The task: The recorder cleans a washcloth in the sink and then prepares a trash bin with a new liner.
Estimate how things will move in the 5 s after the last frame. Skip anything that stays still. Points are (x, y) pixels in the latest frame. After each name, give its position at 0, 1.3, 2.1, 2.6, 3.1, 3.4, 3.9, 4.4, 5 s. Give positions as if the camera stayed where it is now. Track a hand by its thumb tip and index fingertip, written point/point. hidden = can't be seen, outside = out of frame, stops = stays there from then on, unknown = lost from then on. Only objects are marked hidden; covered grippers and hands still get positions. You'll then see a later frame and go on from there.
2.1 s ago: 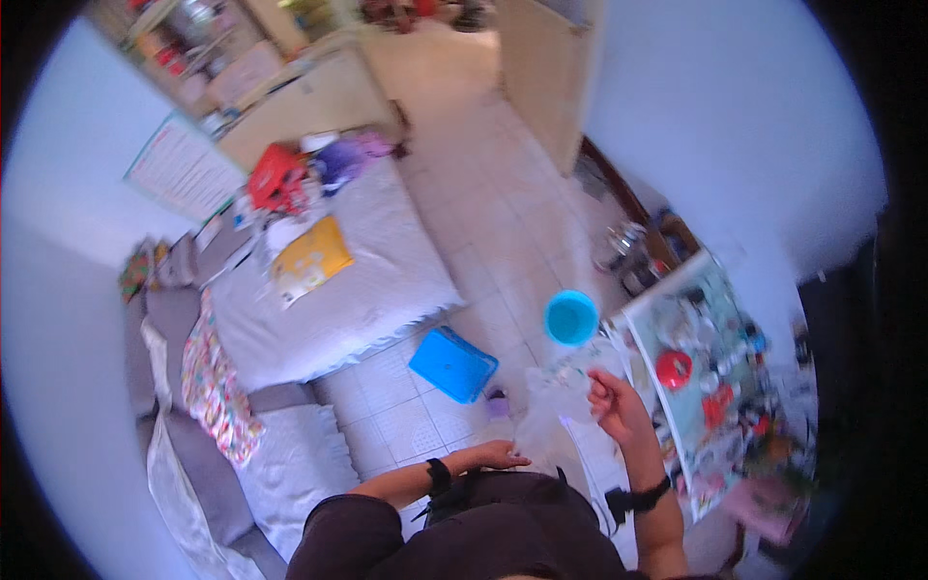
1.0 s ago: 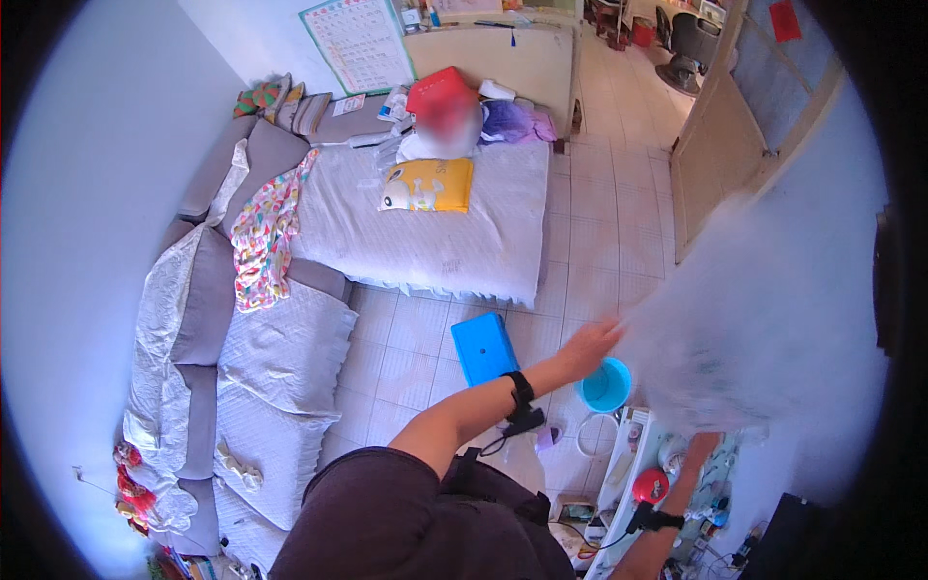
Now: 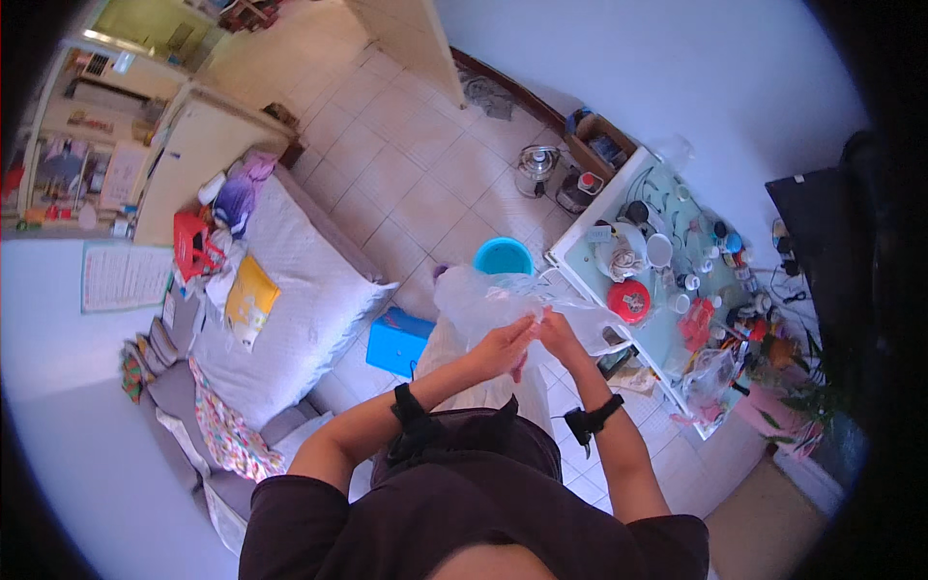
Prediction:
translucent plastic bag: (500, 304) (500, 282) (487, 281) (507, 280) (503, 278) (509, 277) (529, 301) (526, 308) (515, 310)
left hand: (532, 329)/(540, 321) (450, 256)/(463, 247) (460, 260)/(473, 245) (480, 269)/(490, 258) (488, 252)/(500, 250) (486, 285)/(495, 284) (511, 308)/(516, 305) (496, 333)/(494, 327) (490, 301)/(491, 295)
right hand: (532, 325)/(528, 317) (541, 280)/(562, 282) (485, 282)/(494, 278) (485, 281)/(494, 280) (505, 298)/(520, 299) (510, 305)/(505, 307) (520, 333)/(512, 338) (519, 319)/(530, 317) (540, 344)/(536, 341)

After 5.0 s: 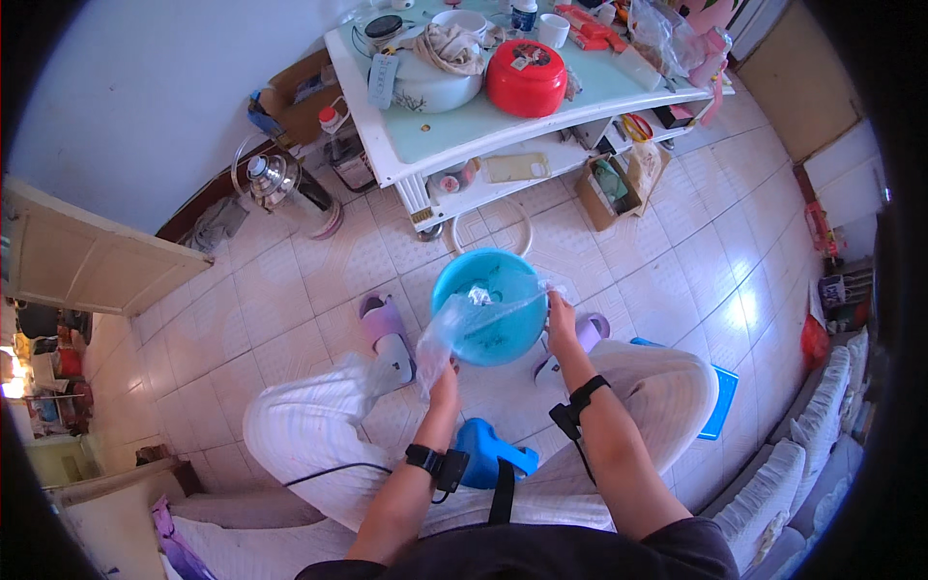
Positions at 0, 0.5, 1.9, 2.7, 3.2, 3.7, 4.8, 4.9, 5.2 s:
translucent plastic bag: (478, 313) (486, 304) (495, 310) (507, 308) (490, 300) (504, 298) (481, 306) (483, 306) (484, 297)
turquoise trash bin: (489, 306) (489, 306) (499, 305) (514, 284) (514, 284) (510, 294) (482, 305) stops
left hand: (445, 347)/(439, 342) (455, 359)/(450, 347) (424, 295)/(442, 296) (477, 277)/(471, 288) (483, 296)/(477, 293) (505, 246)/(501, 234) (436, 259)/(432, 258) (429, 259)/(423, 256) (409, 240)/(413, 242)
right hand: (548, 291)/(540, 298) (562, 294)/(562, 300) (545, 275)/(539, 277) (512, 281)/(508, 293) (493, 299)/(497, 297) (536, 329)/(542, 338) (535, 307)/(541, 319) (533, 309)/(540, 319) (538, 300)/(549, 294)

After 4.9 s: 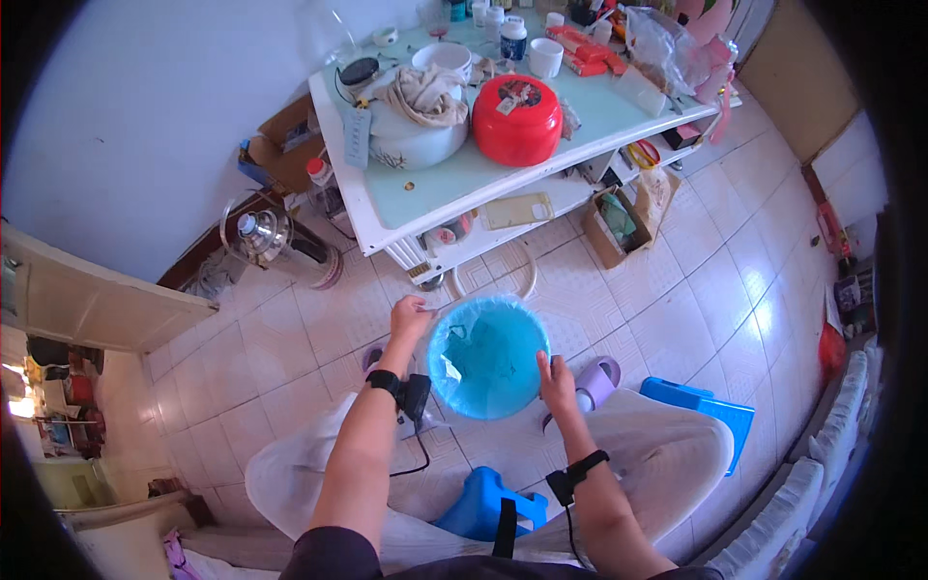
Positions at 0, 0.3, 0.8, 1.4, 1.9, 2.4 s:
translucent plastic bag: (487, 357) (489, 347) (461, 345) (440, 355) (450, 348) (491, 337)
turquoise trash bin: (487, 358) (489, 352) (461, 349) (439, 358) (449, 349) (490, 338)
white plastic ring: (493, 270) (493, 270) (493, 270) (493, 272) (575, 306) (549, 300)
left hand: (431, 310)/(425, 306) (404, 300)/(409, 300) (427, 384)/(423, 382) (394, 392)/(392, 389) (401, 377)/(402, 370) (415, 343)/(409, 336)
right hand: (539, 359)/(547, 368) (544, 350)/(557, 341) (514, 371)/(515, 377) (494, 313)/(498, 305) (580, 332)/(579, 340) (579, 340)/(584, 331)

